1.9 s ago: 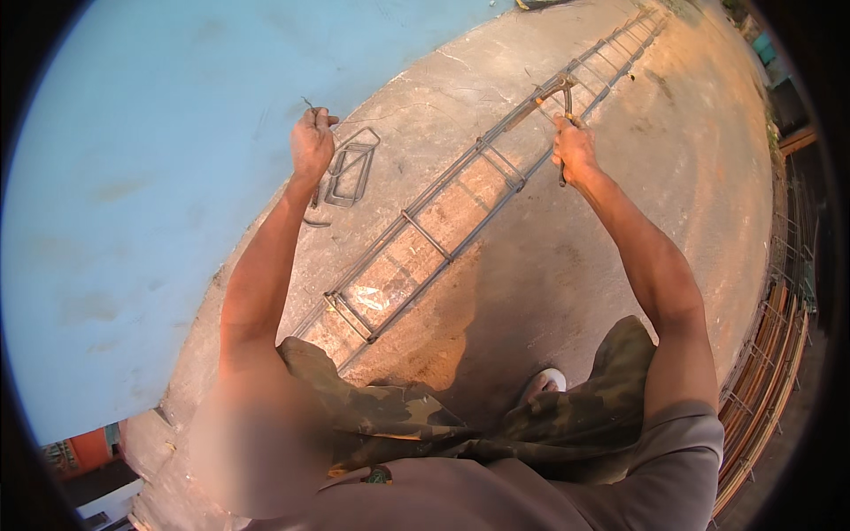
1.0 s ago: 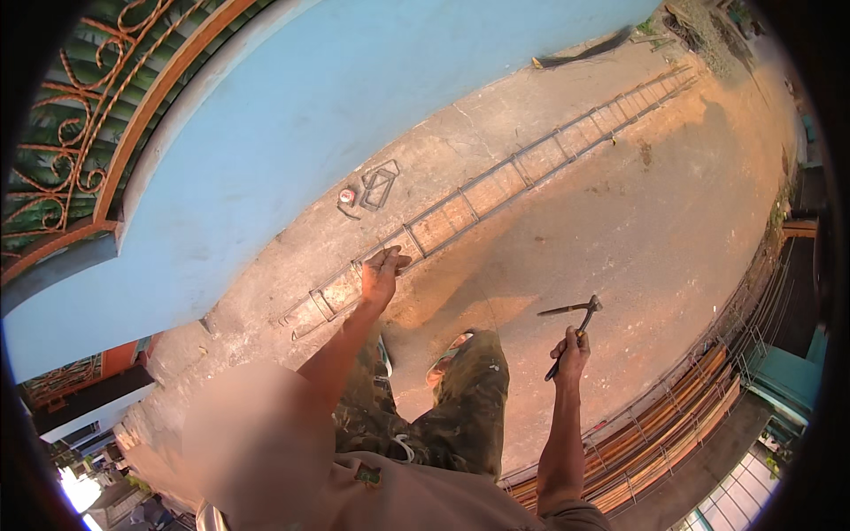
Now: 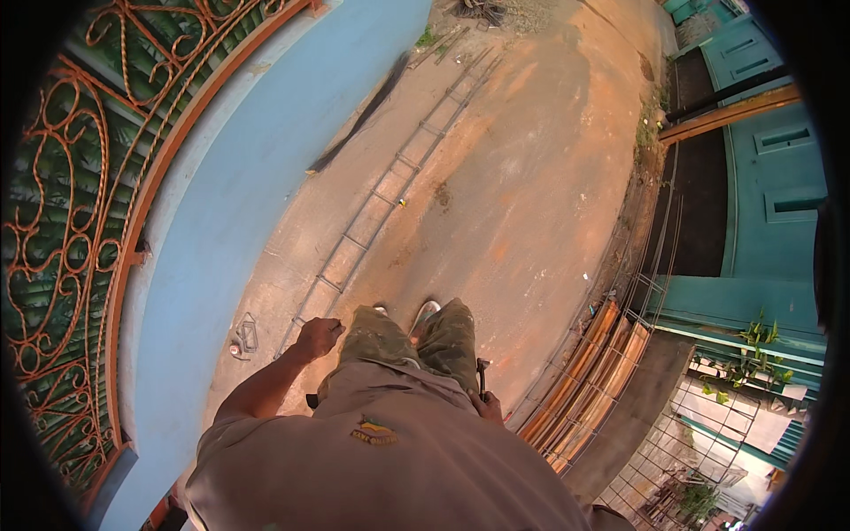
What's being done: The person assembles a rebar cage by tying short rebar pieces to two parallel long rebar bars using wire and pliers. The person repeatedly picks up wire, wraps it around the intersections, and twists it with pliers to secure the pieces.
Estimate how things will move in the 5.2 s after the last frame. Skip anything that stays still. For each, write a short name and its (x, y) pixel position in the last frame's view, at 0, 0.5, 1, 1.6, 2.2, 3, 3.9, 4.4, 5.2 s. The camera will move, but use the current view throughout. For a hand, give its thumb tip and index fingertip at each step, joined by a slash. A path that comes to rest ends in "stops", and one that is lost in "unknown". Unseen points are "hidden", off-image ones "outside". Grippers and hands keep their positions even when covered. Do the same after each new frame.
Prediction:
long-handled metal pliers: (482, 378) (550, 241) (592, 168) (583, 77) (519, 75) stops
thin tie wire: hidden hidden hidden (507, 67) (458, 39) (500, 29) (520, 51) (527, 28) (480, 60)
left hand: (345, 334)/(339, 335) (459, 224)/(445, 235) (537, 110)/(531, 117) (512, 62)/(514, 76) (445, 30)/(453, 36) (497, 20)/(496, 19) (511, 36)/(515, 42) (519, 9)/(523, 17) (470, 82)/(461, 79)
right hand: (470, 393)/(476, 400) (563, 233)/(569, 238) (596, 159)/(601, 161) (585, 68)/(589, 74) (478, 33)/(472, 38) (513, 41)/(506, 39) (527, 54)/(521, 60) (532, 32)/(528, 33) (481, 73)/(481, 74)

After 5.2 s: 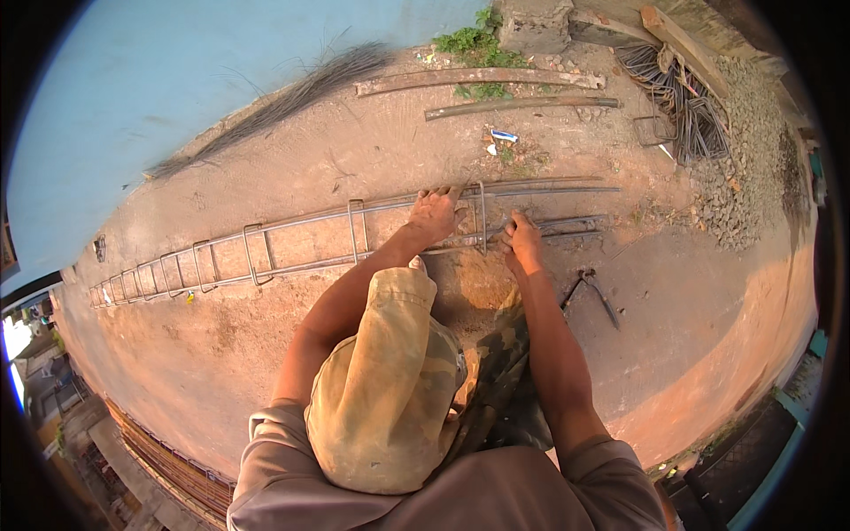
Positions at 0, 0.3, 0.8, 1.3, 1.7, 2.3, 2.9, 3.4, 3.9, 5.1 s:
thin tie wire: (500, 198) (482, 181) (484, 186) (485, 191) (489, 195) (481, 189) (477, 190) (469, 198) (476, 196) (475, 190)
left hand: (461, 213)/(455, 189) (479, 181)/(467, 181) (493, 179)/(494, 175) (488, 184)/(487, 182) (486, 185)/(484, 184) (486, 184)/(479, 189) (481, 181)/(477, 185) (466, 204)/(464, 195) (467, 192)/(471, 183) (472, 179)/(459, 157)
right hand: (516, 214)/(511, 216) (521, 176)/(517, 182) (522, 239)/(510, 251) (509, 235)/(496, 242) (491, 211)/(494, 212) (484, 202)/(481, 195) (479, 206)/(479, 198) stops

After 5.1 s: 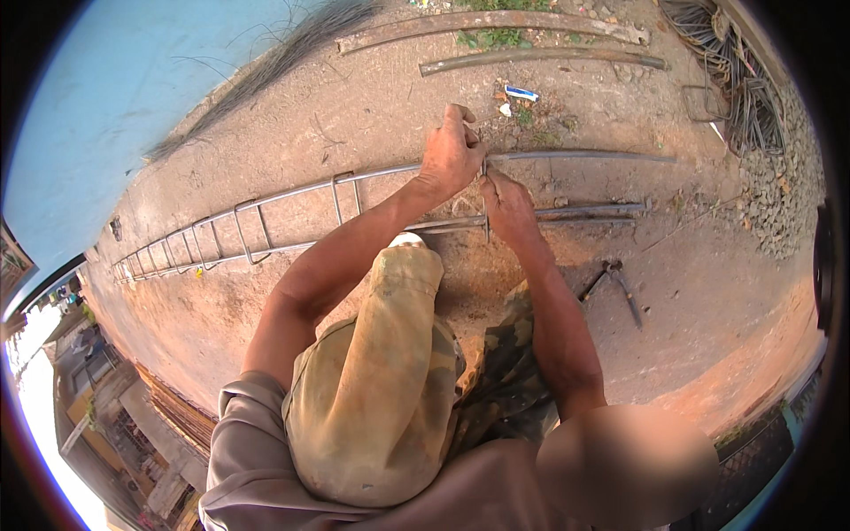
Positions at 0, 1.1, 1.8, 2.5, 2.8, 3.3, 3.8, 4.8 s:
long-handled metal pliers: (612, 280) (612, 280) (612, 280) (612, 280) (612, 280) (609, 285) (628, 273) (514, 123)
thin tie wire: (483, 161) (486, 159) (488, 143) (491, 151) (487, 154) (495, 156) stops
left hand: (480, 147)/(465, 120) (490, 151)/(485, 147) (493, 164)/(492, 153) (489, 161)/(485, 155) (486, 162)/(486, 155) (497, 153)/(486, 153) (489, 143)/(487, 144) (492, 144)/(489, 146)
right hand: (486, 180)/(486, 175) (486, 179)/(487, 174) (495, 130)/(499, 132) (504, 145)/(512, 147) (498, 164)/(504, 176) (597, 282)/(640, 276) (642, 255)/(636, 258) (567, 125)/(555, 115)

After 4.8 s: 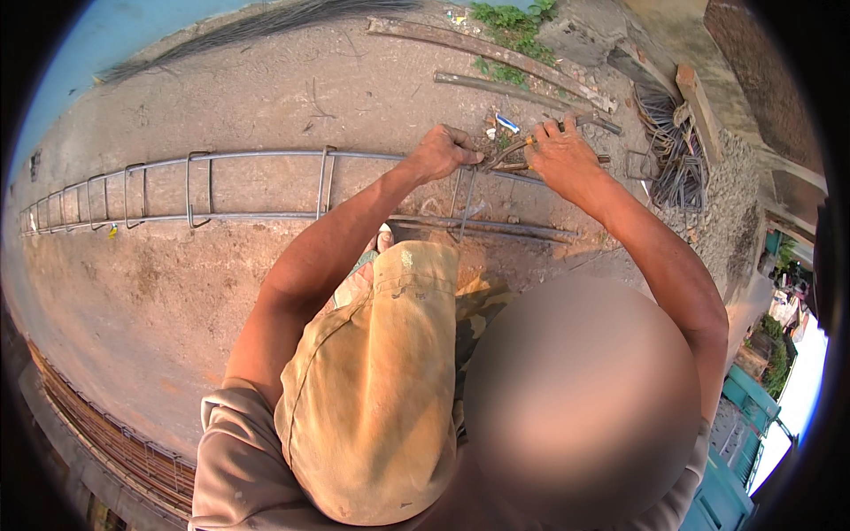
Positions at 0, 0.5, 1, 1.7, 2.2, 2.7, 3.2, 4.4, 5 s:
long-handled metal pliers: (529, 150) (520, 152) (534, 149) (542, 133) (559, 147) (563, 149) (539, 159) (537, 314) (532, 305)
left hand: (479, 159)/(473, 160) (480, 160)/(471, 160) (531, 167)/(524, 149) (550, 167)/(537, 157) (556, 173)/(542, 162) (559, 183)/(539, 163) (543, 158)/(538, 135) (450, 144)/(444, 145) (431, 125)/(427, 121)
right hand: (551, 161)/(540, 151) (548, 155)/(538, 149) (556, 145)/(542, 132) (563, 131)/(544, 107) (584, 162)/(585, 156) (582, 169)/(585, 161) (573, 173)/(577, 165) (521, 328)/(534, 323) (520, 321)/(531, 315)

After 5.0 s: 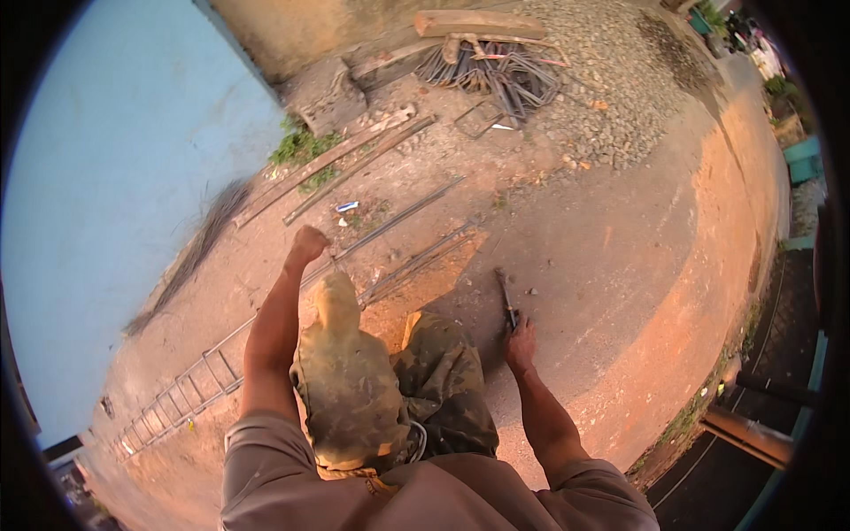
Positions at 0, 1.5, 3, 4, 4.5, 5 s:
thin tie wire: hidden (218, 259) (269, 289) (447, 410) (559, 429) (384, 311)
left hand: (326, 250)/(324, 249) (228, 263)/(220, 257) (279, 305)/(283, 292) (344, 372)/(331, 359) (428, 248)/(420, 208) (384, 303)/(391, 295)
right hand: (511, 324)/(519, 312) (537, 354)/(563, 336) (254, 261)/(260, 260) (612, 414)/(605, 405) outside (389, 325)/(390, 314)

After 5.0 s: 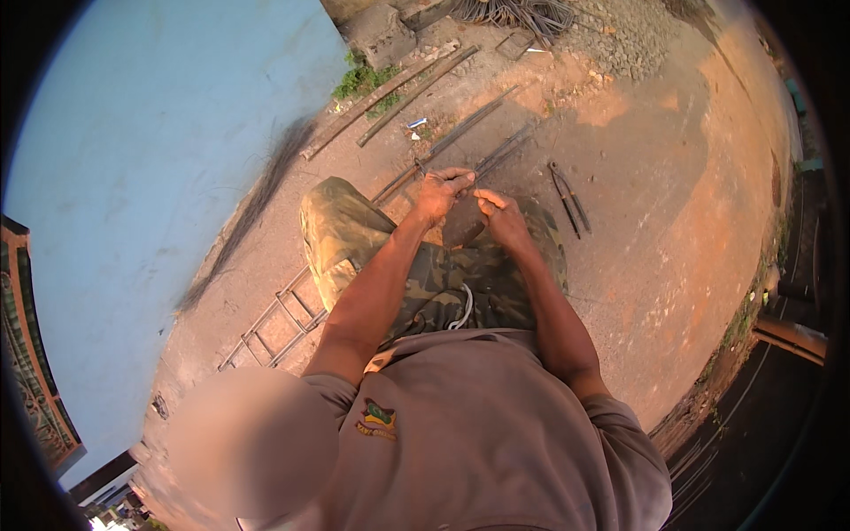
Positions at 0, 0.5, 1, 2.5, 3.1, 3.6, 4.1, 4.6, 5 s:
thin tie wire: (473, 189) (446, 204) (467, 207) (470, 211) (461, 213) (459, 213) (455, 207) stops
left hand: (475, 176)/(477, 174) (430, 195)/(420, 189) (455, 207)/(442, 210) (462, 214)/(453, 220) (456, 198)/(446, 219) (459, 216)/(454, 216) (444, 218)/(443, 206) (442, 197)/(435, 194) (450, 210)/(452, 203)
right hand: (480, 198)/(476, 195) (481, 207)/(469, 198) (491, 200)/(488, 189) (485, 219)/(480, 217) (466, 218)/(463, 217) (465, 210)/(459, 207) stops

